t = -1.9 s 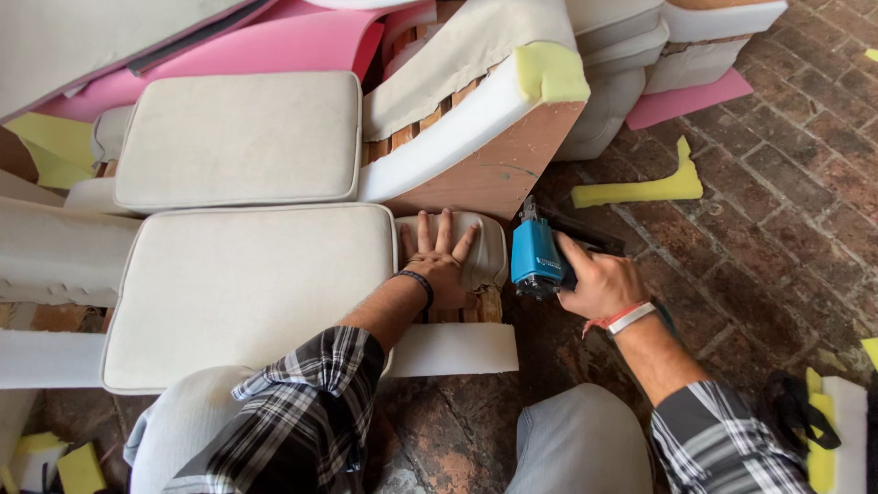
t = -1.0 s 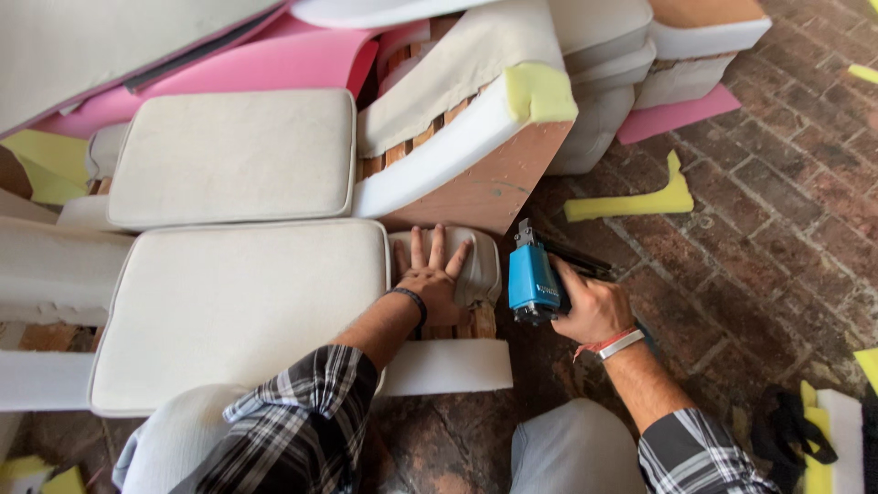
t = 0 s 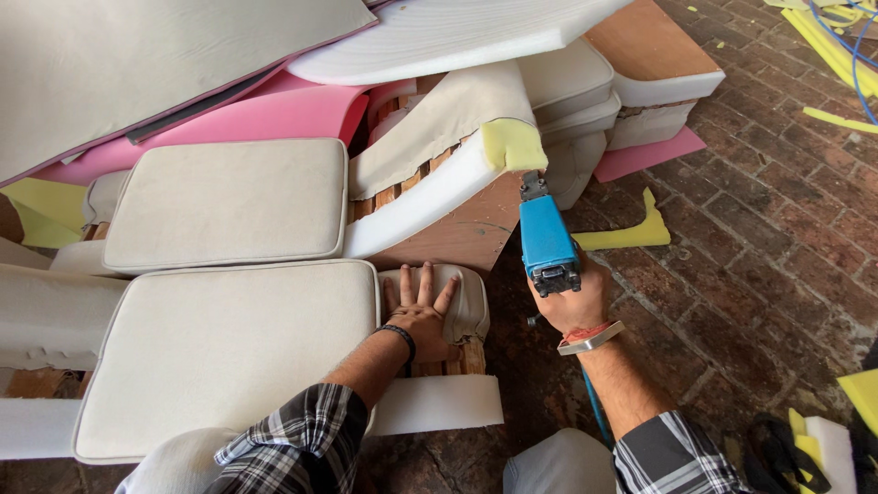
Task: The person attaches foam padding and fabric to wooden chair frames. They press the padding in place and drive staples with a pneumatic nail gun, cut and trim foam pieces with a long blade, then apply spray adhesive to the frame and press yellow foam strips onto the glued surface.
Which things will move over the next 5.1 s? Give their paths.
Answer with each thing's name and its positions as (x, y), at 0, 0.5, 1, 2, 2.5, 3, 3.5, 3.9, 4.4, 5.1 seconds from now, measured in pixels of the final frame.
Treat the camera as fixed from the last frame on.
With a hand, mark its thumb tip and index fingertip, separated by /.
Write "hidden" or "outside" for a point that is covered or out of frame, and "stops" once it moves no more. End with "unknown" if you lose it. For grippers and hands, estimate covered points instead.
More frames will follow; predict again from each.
blue pneumatic staple gun: (547, 239) (523, 263) (510, 254) (475, 277) (471, 278) (441, 289) (447, 286) (457, 303) (421, 288) (427, 309)
left hand: (459, 360)/(453, 278) (458, 359)/(455, 277) (457, 359)/(455, 278) (460, 354)/(455, 278) (471, 355)/(455, 287) (408, 244)/(463, 240) (462, 301)/(471, 266) (404, 308)/(399, 283) (360, 266)/(339, 242) (359, 267)/(339, 243)
right hand: (534, 265)/(545, 254) (526, 280)/(538, 244) (524, 282)/(524, 227) (487, 300)/(487, 255) (483, 302)/(483, 262) (464, 315)/(450, 265) (461, 315)/(457, 270) (467, 334)/(467, 285) (442, 318)/(434, 267) (443, 347)/(441, 288)

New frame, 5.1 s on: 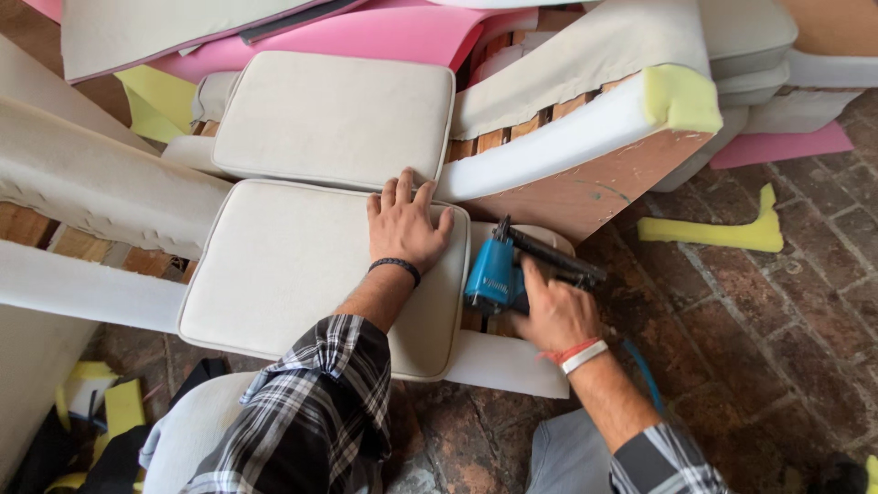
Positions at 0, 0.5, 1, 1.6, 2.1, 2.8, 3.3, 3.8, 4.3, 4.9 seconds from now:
blue pneumatic staple gun: (508, 272) (525, 308) (534, 314) (540, 322) (533, 326) (547, 292) hidden hidden hidden hidden
left hand: (447, 213)/(429, 182) (449, 212)/(430, 180) (456, 221)/(443, 194) (461, 222)/(443, 206) (464, 214)/(447, 214) (459, 291)/(459, 255) outside unknown
right hand: (515, 316)/(528, 254) (503, 343)/(523, 276) (503, 344)/(528, 280) (502, 347)/(529, 282) (503, 348)/(530, 282) (486, 373)/(515, 310) unknown

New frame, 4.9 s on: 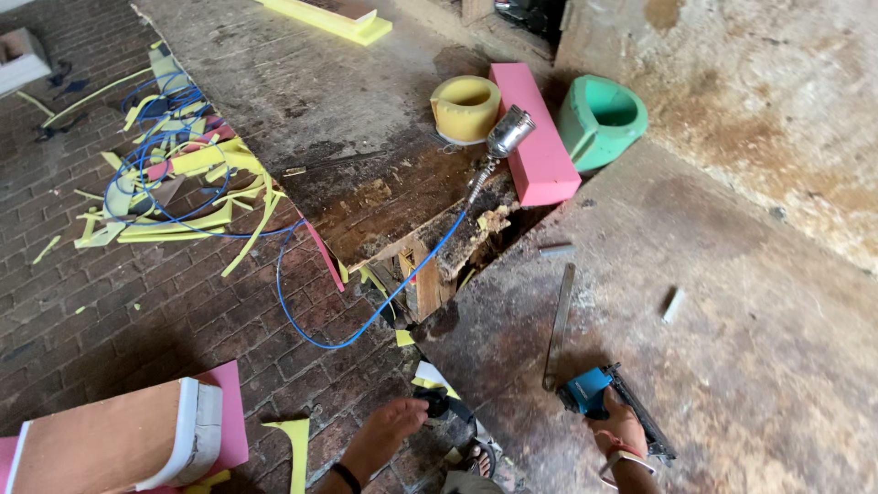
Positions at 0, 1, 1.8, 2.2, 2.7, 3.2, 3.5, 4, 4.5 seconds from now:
blue pneumatic staple gun: (606, 397) (583, 337) stops
strip of staples: hidden hidden (445, 179) (438, 182) (476, 190) (499, 206) (557, 202) (610, 126) hidden
strip of staples: (556, 250) (556, 250) (556, 250) (552, 267) (566, 236) (605, 115) hidden hidden hidden
strip of staples: (672, 305) (672, 305) (672, 305) (672, 305) (672, 305) (672, 305) (680, 337) (669, 307) (602, 106)
left hand: (418, 417)/(424, 411) (459, 169)/(460, 152) (434, 179)/(440, 167) (432, 191)/(432, 192) (464, 198)/(464, 202) (489, 211)/(492, 217) (550, 198)/(553, 204) (544, 230)/(545, 237) (502, 258)/(509, 266)
right hand: (583, 420)/(607, 384) (459, 274)/(474, 259) (537, 294)/(554, 294) (564, 287)/(575, 292) (578, 240)/(594, 247) (641, 291)/(651, 302) (663, 358)/(682, 368) (652, 318)/(652, 331) (588, 237)/(589, 239)

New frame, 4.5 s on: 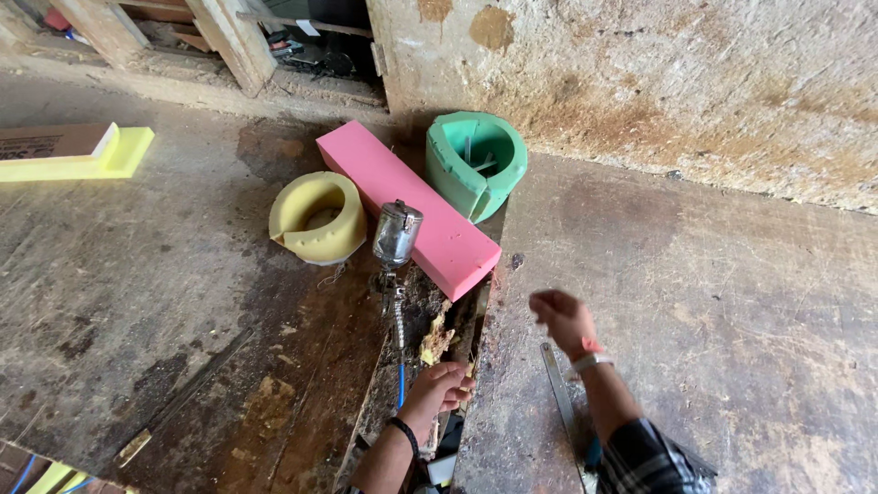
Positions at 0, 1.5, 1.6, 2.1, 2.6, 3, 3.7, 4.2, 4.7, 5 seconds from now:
long metal blade: (564, 409) (564, 409) (564, 409) (568, 442) outside outside outside outside outside outside
left hand: (460, 372)/(468, 368) (353, 419)/(366, 415) (371, 423)/(384, 418) (440, 455)/(452, 451) outside outside outside outside outside outside
right hand: (534, 300)/(532, 295) (447, 425)/(447, 417) (488, 446)/(490, 438) outside outside outside outside outside outside outside

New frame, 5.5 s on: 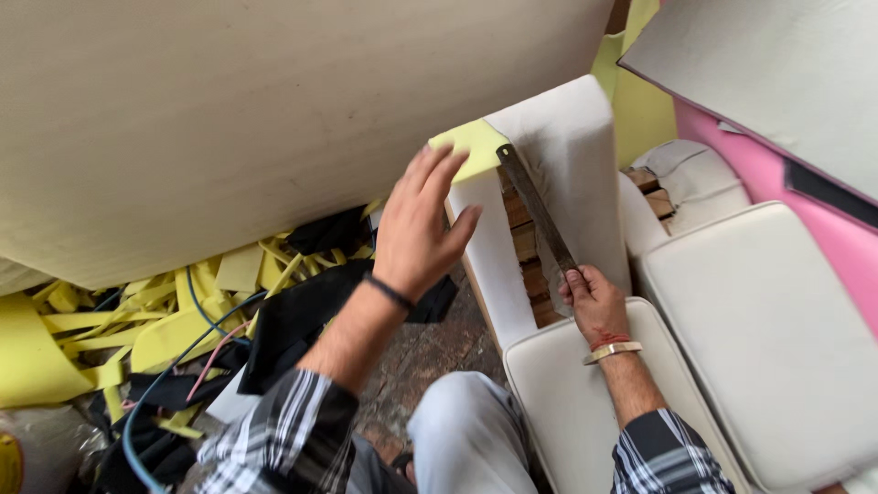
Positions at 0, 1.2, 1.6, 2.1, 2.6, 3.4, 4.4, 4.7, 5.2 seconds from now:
long metal blade: (538, 214) (541, 230) (516, 211) (516, 216) (509, 217) (534, 247) (543, 260) (548, 267) (585, 296)
small white foam scrap: hidden hidden hidden hidden hidden hidden (506, 209) (506, 209) (539, 281)
left hand: (474, 214)/(461, 163) (467, 179)/(458, 128) (472, 174)/(462, 126) (475, 175)/(465, 127) (477, 176)/(466, 130) (473, 173)/(485, 165) (496, 244)/(498, 244) (505, 260)/(502, 255) (502, 276)/(487, 281)
right hand: (568, 274)/(563, 282) (548, 273)/(547, 275) (519, 254)/(525, 253) (519, 256)/(521, 257) (513, 260)/(513, 261) (533, 277)/(533, 283) (546, 286)/(542, 279) (549, 290)/(545, 289) (634, 310)/(626, 299)

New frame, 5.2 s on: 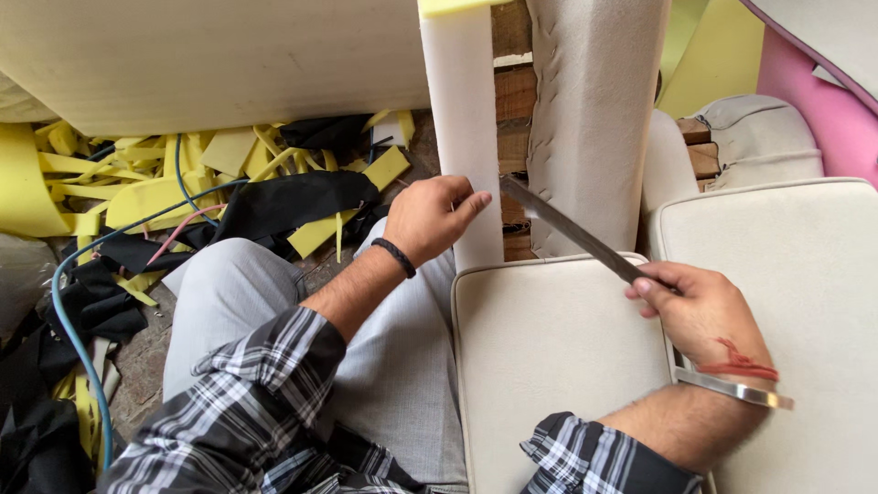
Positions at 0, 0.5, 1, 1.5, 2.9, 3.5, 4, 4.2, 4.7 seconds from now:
long metal blade: (579, 235) (587, 250) (576, 248) (562, 240) (598, 208) (439, 198) (523, 138) (523, 144) (492, 171)
small white foam scrap: (530, 213) (529, 223) (516, 217) hidden hidden (381, 140) (359, 150) (358, 154) (373, 181)
left hand: (486, 196)/(469, 202) (475, 209)/(477, 208) (475, 208)/(477, 207) (493, 188)/(498, 171) (490, 187)/(480, 188) (376, 146)/(390, 153) (360, 158)/(358, 168) (358, 160)/(356, 166) (369, 174)/(383, 196)
right hand: (640, 281)/(634, 268) (626, 293)/(620, 263) (619, 293)/(613, 263) (610, 284)/(604, 256) (644, 274)/(641, 241) (468, 230)/(467, 221) (510, 198)/(512, 186) (515, 195)/(518, 182) (478, 231)/(502, 187)

